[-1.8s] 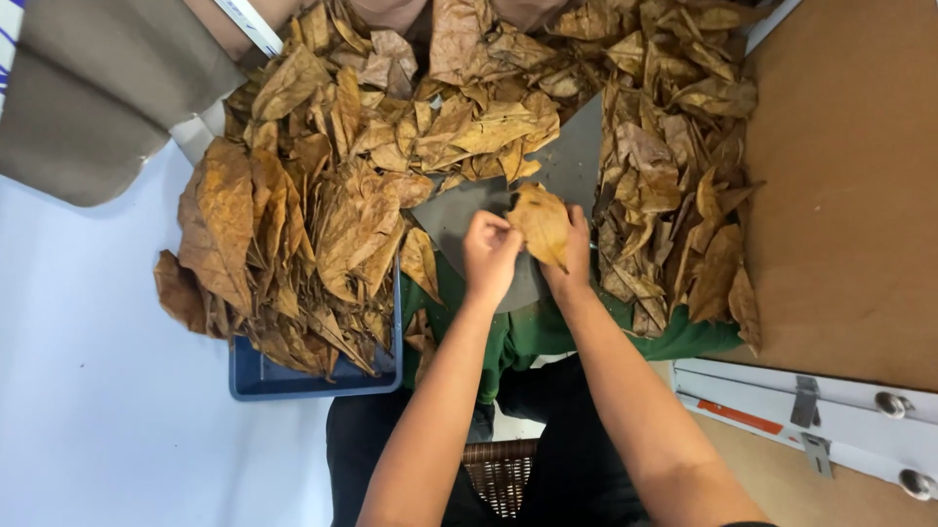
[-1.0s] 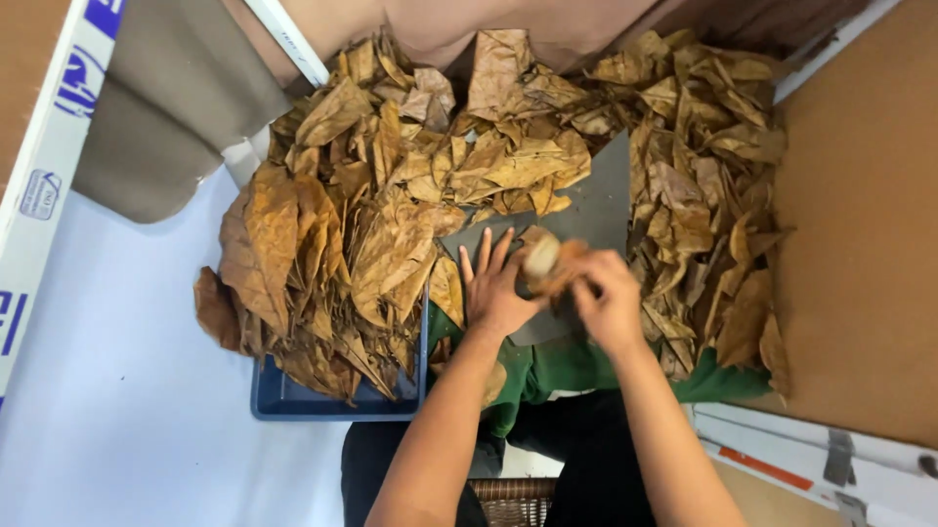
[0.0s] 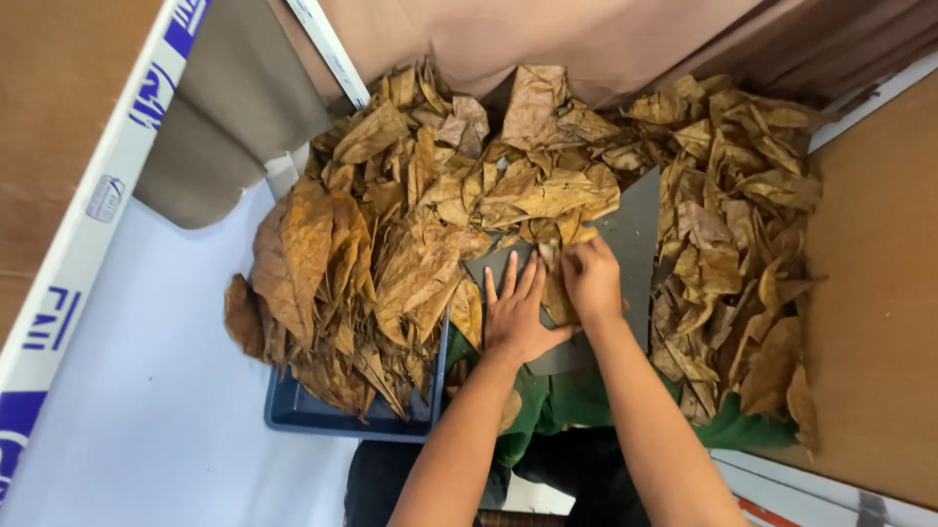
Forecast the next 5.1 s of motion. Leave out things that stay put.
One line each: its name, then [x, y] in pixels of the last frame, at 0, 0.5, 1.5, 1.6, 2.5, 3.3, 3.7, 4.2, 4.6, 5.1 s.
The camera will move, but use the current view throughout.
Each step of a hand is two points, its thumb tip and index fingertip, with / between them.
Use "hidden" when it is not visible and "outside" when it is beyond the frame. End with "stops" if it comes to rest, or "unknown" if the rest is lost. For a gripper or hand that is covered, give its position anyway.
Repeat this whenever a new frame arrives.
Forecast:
yellow-tan dried leaf: [555, 294] [553, 294] [565, 275] [565, 275] [555, 289] [565, 283] [559, 282] [560, 280] [555, 272] [547, 268]
crumpled brown-stained wiping cloth: [558, 255] [561, 279] [557, 303] [557, 302] [552, 249] [567, 286] [566, 240] [605, 267] stops
left hand: [572, 327]/[543, 261] [572, 327]/[541, 261] [572, 324]/[541, 255] [576, 326]/[541, 255] [572, 323]/[537, 255] [566, 324]/[537, 248] [573, 318]/[542, 247] [564, 313]/[537, 250] [557, 292]/[529, 262] [550, 287]/[530, 259]
right hand: [562, 258]/[566, 258] [569, 288]/[565, 279] [570, 324]/[561, 305] [570, 315]/[561, 299] [559, 251]/[561, 247] [573, 308]/[573, 299] [571, 238]/[566, 232] [603, 300]/[602, 271] stops

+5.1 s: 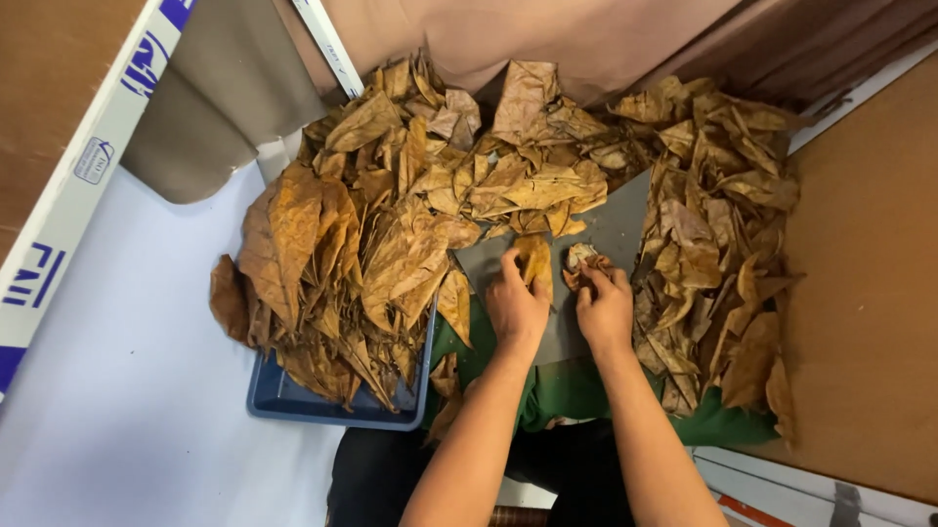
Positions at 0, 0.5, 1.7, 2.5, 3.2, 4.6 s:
yellow-tan dried leaf: [533, 263] [444, 224] hidden hidden hidden hidden
crumpled brown-stained wiping cloth: [585, 265] [585, 269] [585, 267] [587, 270] [588, 269] [571, 317]
broad brown dried leaf: hidden hidden hidden [550, 225] [540, 282] [531, 298]
left hand: [536, 283]/[518, 255] [438, 257]/[450, 237] [534, 251]/[537, 239] [547, 243]/[554, 242] [535, 304]/[532, 301] [539, 324]/[530, 298]
right hand: [586, 291]/[583, 270] [586, 293]/[582, 273] [584, 294]/[583, 273] [587, 292]/[584, 272] [586, 291]/[583, 269] [571, 346]/[568, 318]

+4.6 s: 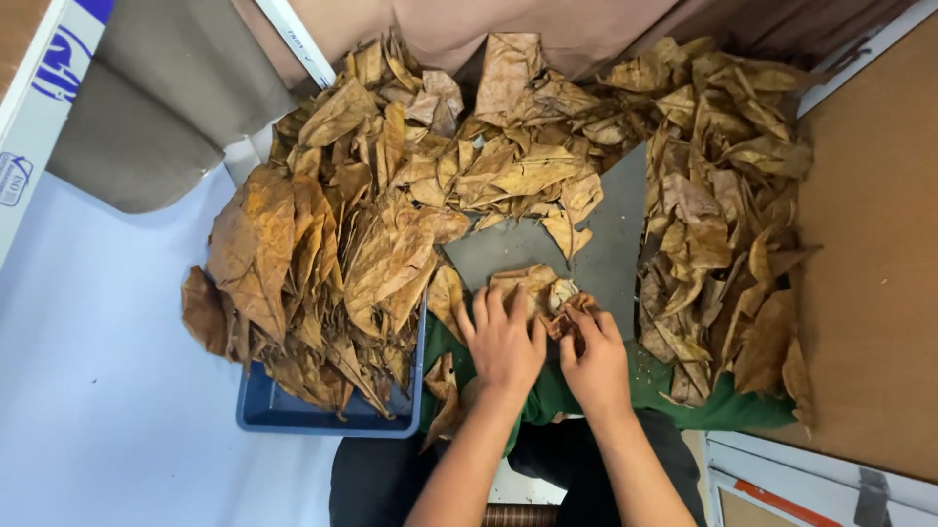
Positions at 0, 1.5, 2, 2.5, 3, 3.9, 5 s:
crumpled brown-stained wiping cloth: [569, 307] [532, 249] [536, 309] [533, 268] [543, 236] [534, 270] [543, 230]
broad brown dried leaf: [525, 290] [535, 292] [550, 280] [540, 292] [535, 289] [541, 289] [540, 279]
left hand: [535, 317]/[523, 291] [554, 331]/[512, 258] [545, 324]/[512, 256] [559, 331]/[512, 258] [558, 336]/[516, 261] [556, 326]/[514, 264] [556, 321]/[518, 255]
right hand: [570, 337]/[565, 308] [542, 255]/[539, 245] [545, 320]/[535, 306] [551, 279]/[542, 273] [541, 242]/[536, 229] [546, 273]/[538, 265] [549, 236]/[543, 221]

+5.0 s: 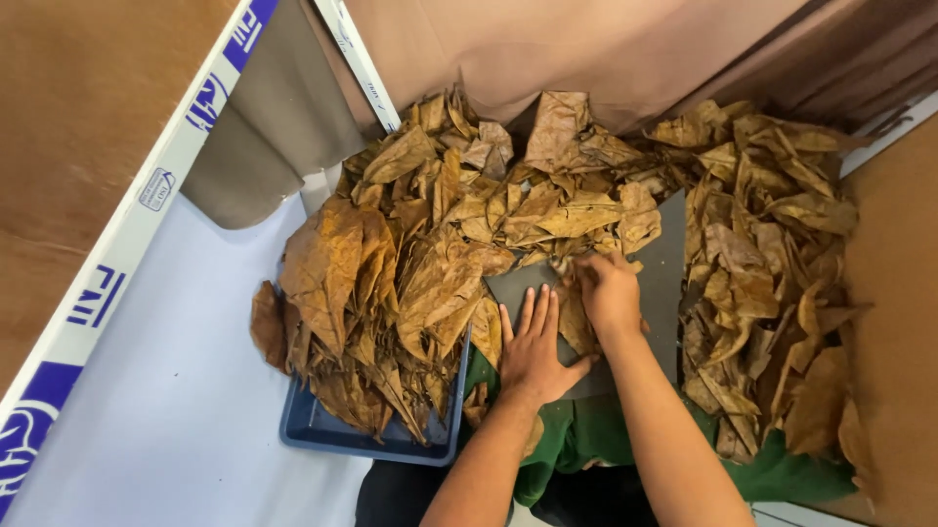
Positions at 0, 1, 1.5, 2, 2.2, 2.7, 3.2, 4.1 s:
crumpled brown-stained wiping cloth: [577, 272] [580, 310] [575, 263] [571, 297] [574, 262] [575, 305] [597, 278] [639, 298]
broad brown dried leaf: [576, 318] [584, 307] [570, 313] [575, 308] [573, 308] [576, 302] [570, 306] [589, 291]
left hand: [591, 358]/[555, 294] [590, 356]/[551, 294] [584, 354]/[550, 292] [589, 361]/[552, 296] [594, 357]/[551, 290] [586, 361]/[546, 290] [587, 351]/[565, 295] [601, 332]/[584, 308]
right hand: [584, 278]/[578, 264] [590, 327]/[587, 318] [572, 266]/[572, 255] [577, 304]/[576, 300] [575, 262]/[574, 250] [577, 316]/[574, 308] [602, 281]/[604, 269] [652, 293]/[654, 275]

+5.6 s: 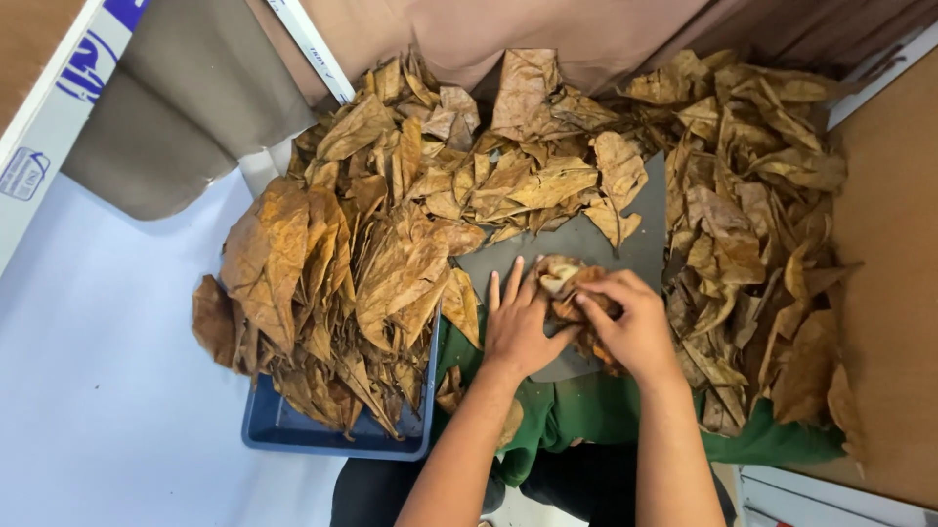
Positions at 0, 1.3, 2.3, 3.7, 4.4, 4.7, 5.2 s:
crumpled brown-stained wiping cloth: [577, 296] [572, 315] [573, 270] [579, 297] [585, 302] [586, 278] [620, 291]
right hand: [578, 304]/[579, 288] [574, 331]/[570, 322] [576, 259]/[574, 246] [585, 289]/[589, 283] [595, 295]/[594, 289] [592, 257]/[590, 259] [623, 289]/[625, 276]

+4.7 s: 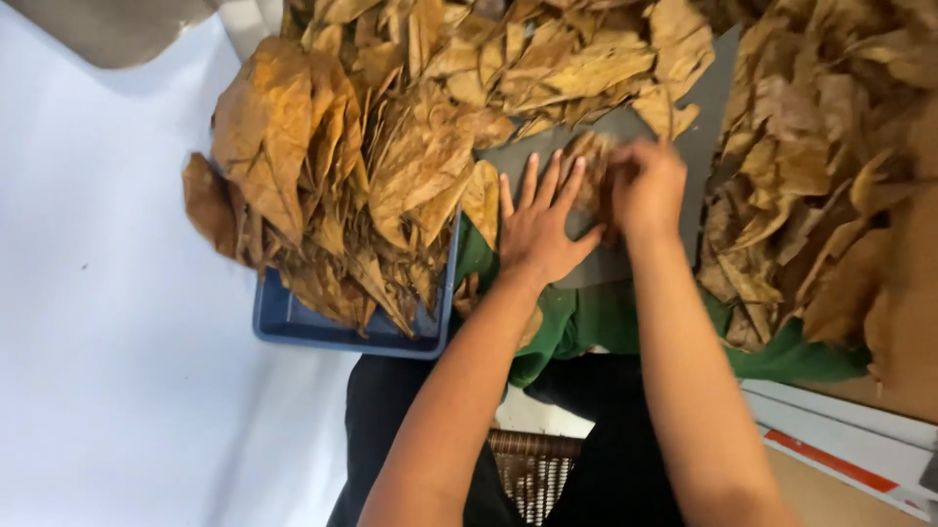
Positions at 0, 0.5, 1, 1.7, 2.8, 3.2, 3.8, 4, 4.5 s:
crumpled brown-stained wiping cloth: [610, 181] [651, 194] [664, 196] [663, 194] [664, 197] [664, 194] [669, 183] [671, 180] [659, 174]
broad brown dried leaf: [589, 174] [595, 183] [584, 180] [241, 111] [238, 130] stops
small oval tan leaf: [529, 325] [529, 325] [529, 325] [529, 325] hidden hidden [617, 173] [612, 170] [614, 157]
left hand: [603, 229]/[580, 158] [603, 221]/[577, 160] [581, 212]/[562, 162] [216, 113]/[204, 62] [552, 363]/[534, 308] [531, 320]/[539, 305] [604, 185]/[611, 176] [600, 183]/[603, 161] [620, 195]/[605, 149]
right hand: [619, 157]/[616, 158] [653, 191]/[658, 176] [666, 197]/[673, 179] [669, 197]/[671, 184] [662, 202]/[670, 187] [661, 201]/[669, 181] [669, 190]/[676, 171] [672, 184]/[681, 164] [660, 183]/[673, 159]

